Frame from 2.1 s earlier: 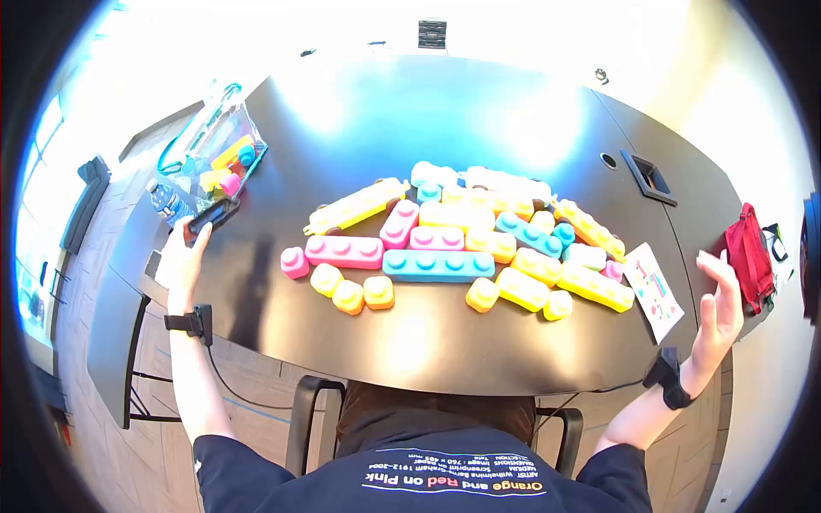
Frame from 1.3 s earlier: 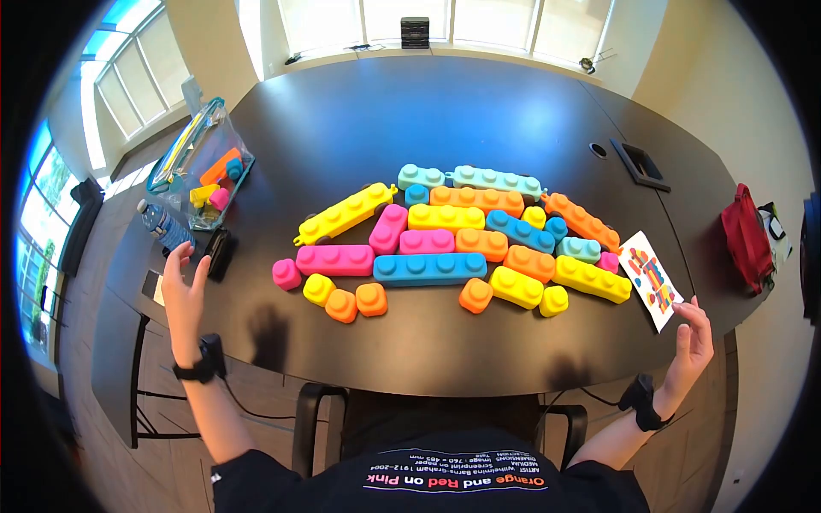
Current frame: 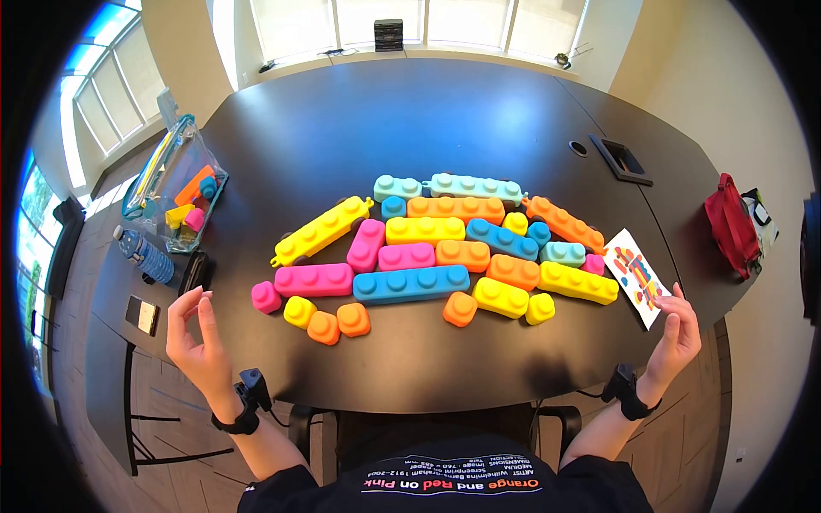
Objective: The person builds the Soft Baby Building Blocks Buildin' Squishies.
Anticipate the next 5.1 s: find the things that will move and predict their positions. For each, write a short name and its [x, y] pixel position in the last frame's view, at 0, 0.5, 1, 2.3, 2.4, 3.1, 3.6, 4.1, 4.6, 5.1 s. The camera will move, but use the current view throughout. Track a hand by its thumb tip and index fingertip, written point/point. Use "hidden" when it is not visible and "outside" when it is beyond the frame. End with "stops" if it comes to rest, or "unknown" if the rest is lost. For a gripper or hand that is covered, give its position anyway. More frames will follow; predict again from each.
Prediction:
yellow wheeled base block: [322, 231] [322, 231] [322, 231] [440, 326] [457, 357] [458, 339] stops
pink single-stud block: [266, 298] [266, 298] [266, 298] [266, 298] [266, 298] [266, 298] [266, 298] [266, 297] [344, 309] [408, 334]
left hand: [201, 296]/[198, 286] [166, 322]/[168, 308] [150, 331]/[132, 337] [418, 345]/[435, 299] [438, 373]/[453, 338] [418, 350]/[417, 318] [417, 343]/[418, 312] [266, 309]/[261, 272] [345, 323]/[341, 281] [408, 348]/[417, 317]
right hand: [670, 306]/[661, 302] [723, 347]/[694, 344] [722, 347]/[695, 346] [582, 326]/[586, 320] [523, 350]/[529, 325] [506, 343]/[505, 329] [506, 338]/[502, 324] stops

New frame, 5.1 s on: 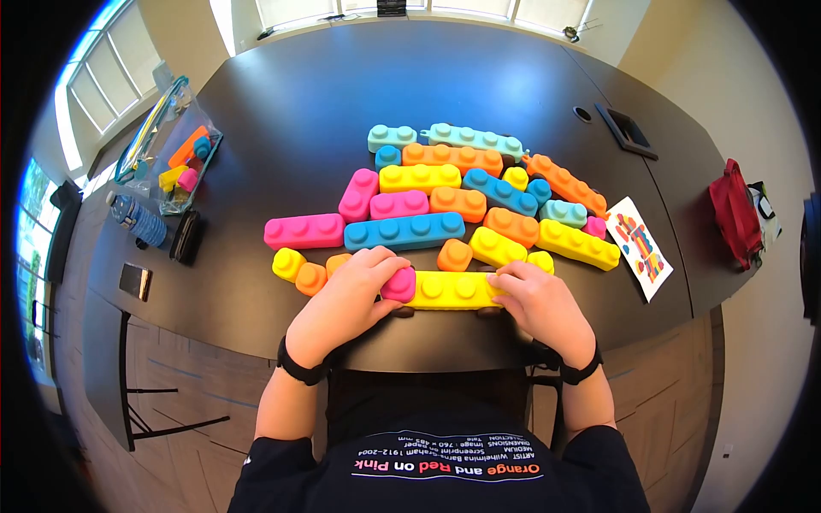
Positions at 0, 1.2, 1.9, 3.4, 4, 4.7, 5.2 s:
pink three-stud block: [304, 232] [305, 231] [409, 230] [469, 284] stops
left hand: [398, 300]/[409, 267] [278, 234]/[283, 206] [369, 238]/[365, 209] [397, 296]/[411, 267] stops
right hand: [500, 296]/[494, 278] [517, 303]/[521, 285] [494, 280]/[495, 239] [487, 296]/[481, 265] [503, 294]/[501, 259] [503, 294]/[503, 265] [503, 295]/[504, 265]

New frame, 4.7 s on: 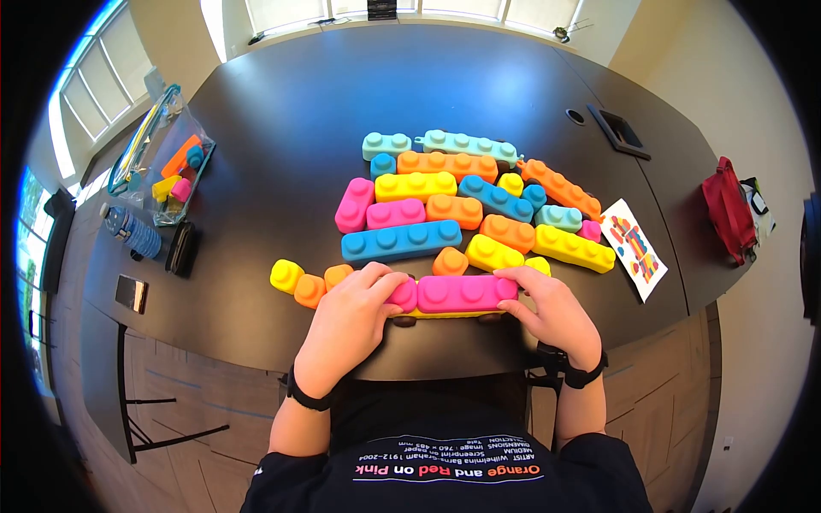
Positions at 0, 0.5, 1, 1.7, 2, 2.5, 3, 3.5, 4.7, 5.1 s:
pink single-stud block: [404, 295] [405, 296] [399, 295] [383, 294] [395, 296] stops
yellow single-stud block: [286, 276] [286, 276] [286, 275] [411, 278] [421, 286] [423, 290] [434, 289] stops
left hand: [392, 305]/[404, 278] [393, 305]/[406, 278] [281, 280]/[284, 246] [415, 294]/[419, 254] [422, 302]/[429, 264] [426, 308]/[432, 272] [432, 304]/[442, 269] [433, 305]/[442, 268] [372, 145]/[370, 130] [372, 128]/[360, 114]

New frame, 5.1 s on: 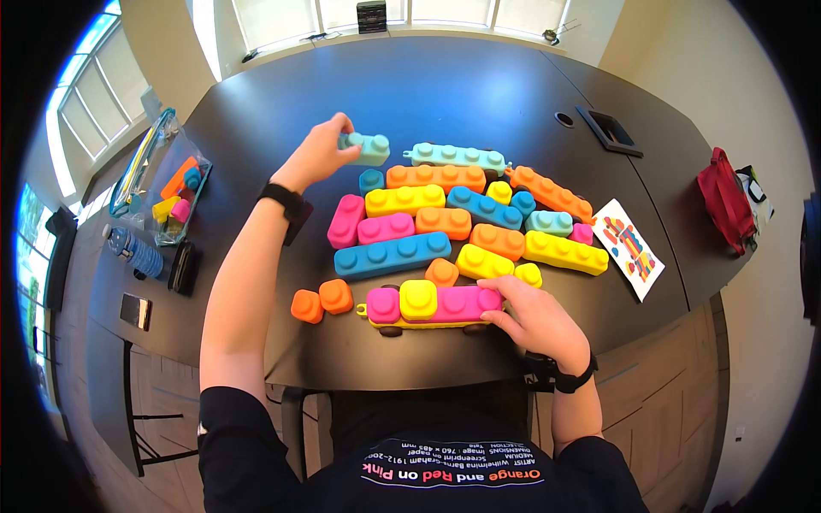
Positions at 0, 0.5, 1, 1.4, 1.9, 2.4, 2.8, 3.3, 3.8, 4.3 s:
pink single-stud block: [384, 305] [384, 305] [387, 306] [387, 309] [387, 310] [384, 313] [383, 314] [358, 319] stops
pink three-stud block: [454, 304] [444, 321] [444, 321] [444, 321] [444, 321] [444, 321] [443, 326] [437, 327] [428, 329] [449, 328]
mint two-stud block: [364, 149] [425, 250] [479, 288] [470, 298] [469, 300] [467, 303] [467, 301] [464, 302] [456, 304] [470, 306]
orange single-stud block: [307, 307] [307, 307] [307, 307] [307, 307] [307, 307] [307, 307] [307, 307] [307, 307] [293, 293] [445, 289]
left hand: [358, 145]/[347, 132] [411, 255]/[394, 222] [415, 316]/[410, 258] [413, 318]/[407, 277] [415, 318]/[407, 279] [412, 318]/[404, 279] [409, 318]/[403, 277] [306, 273]/[299, 237] [304, 309]/[296, 279] [457, 306]/[448, 263]
right hand: [483, 313]/[483, 283] [462, 291]/[464, 226] [503, 303]/[497, 264] [487, 313]/[479, 280] [481, 307]/[477, 278] [477, 310]/[474, 281] [489, 309]/[487, 272] [486, 309]/[483, 274] [481, 310]/[478, 275] [478, 312]/[476, 273]

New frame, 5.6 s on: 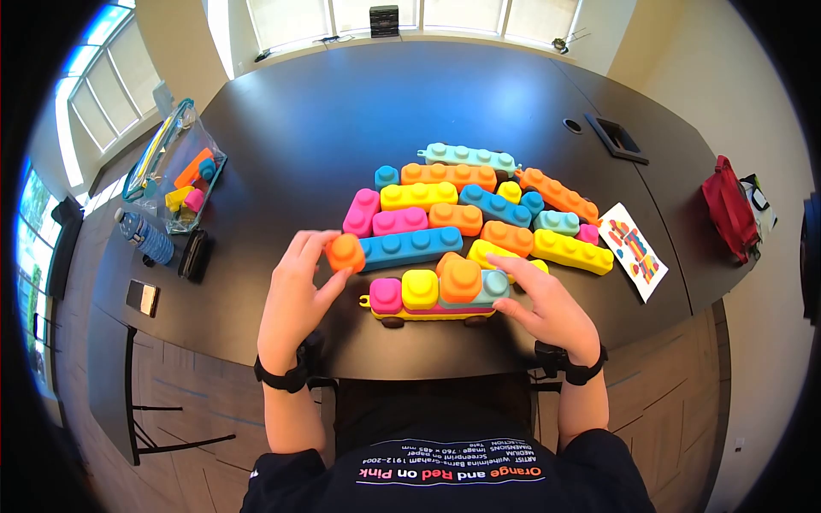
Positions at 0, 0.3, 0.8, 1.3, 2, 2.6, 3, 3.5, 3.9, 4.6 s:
yellow wheeled base block: [434, 317] [434, 317] [434, 317] [434, 317] [434, 317] [434, 317] [434, 317] [444, 319] [443, 319] [326, 229]
pink single-stud block: [386, 295] [386, 295] [386, 295] [386, 295] [386, 295] [386, 295] [386, 295] [403, 302] hidden hidden
pink three-stud block: [452, 310] [452, 310] [452, 310] [452, 310] [452, 310] [452, 310] [452, 310] [460, 314] [459, 315] [325, 217]
yellow single-stud block: [419, 290] [419, 290] [419, 290] [419, 290] [419, 290] [419, 290] [419, 290] [428, 292] [426, 293] [273, 231]
mint two-stud block: [485, 290] [485, 290] [485, 290] [485, 290] [485, 290] [485, 290] [485, 290] [479, 306] [478, 307] [330, 200]
orange single-stud block: [459, 282] [459, 282] [461, 279] [462, 280] [461, 280] [462, 280] [460, 282] [466, 285] [463, 285] [286, 192]
orange single-stud block: [345, 254] [459, 242] [510, 263] [500, 277] [500, 278] [500, 277] [499, 279] [506, 282] [503, 283] [320, 162]
left hand: [342, 270]/[339, 237] [449, 261]/[459, 205] [449, 297]/[460, 247] [454, 295]/[455, 258] [452, 298]/[457, 256] [453, 300]/[455, 260] [427, 292]/[419, 243] [414, 316]/[416, 277] [424, 322]/[427, 268] [304, 244]/[277, 209]
right hand: [493, 302]/[491, 256] [485, 283]/[486, 218] [517, 281]/[518, 232] [505, 297]/[503, 260] [507, 294]/[503, 257] [507, 294]/[503, 256] [501, 305]/[501, 249] [490, 316]/[486, 276] [494, 314]/[489, 274] [498, 290]/[498, 245]

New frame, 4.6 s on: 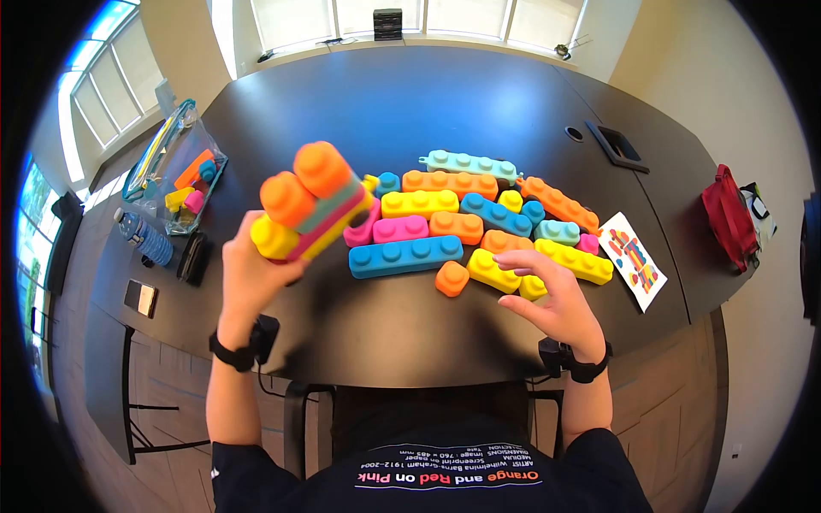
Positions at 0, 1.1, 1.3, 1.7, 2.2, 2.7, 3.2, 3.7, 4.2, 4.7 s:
yellow wheeled base block: [327, 236] [311, 243] stops
mint wheeled base block: [471, 165] [471, 165] [471, 165] [471, 165] [466, 163] [469, 145] [453, 314] [451, 319] [455, 318] [457, 315]
left hand: [305, 251]/[278, 215] [291, 227]/[262, 184] [296, 226]/[285, 208] [382, 274]/[375, 269] [386, 279]/[380, 274] [383, 281]/[375, 257] [414, 313]/[406, 256] [415, 343]/[422, 299] stops
right hand: [498, 301]/[500, 256] [502, 310]/[500, 284] [507, 307]/[508, 277] [501, 151]/[508, 133] [488, 171]/[477, 152] [501, 171]/[488, 141] [493, 333]/[475, 292] [485, 333]/[474, 298] [501, 321]/[500, 303] [505, 192]/[505, 178]

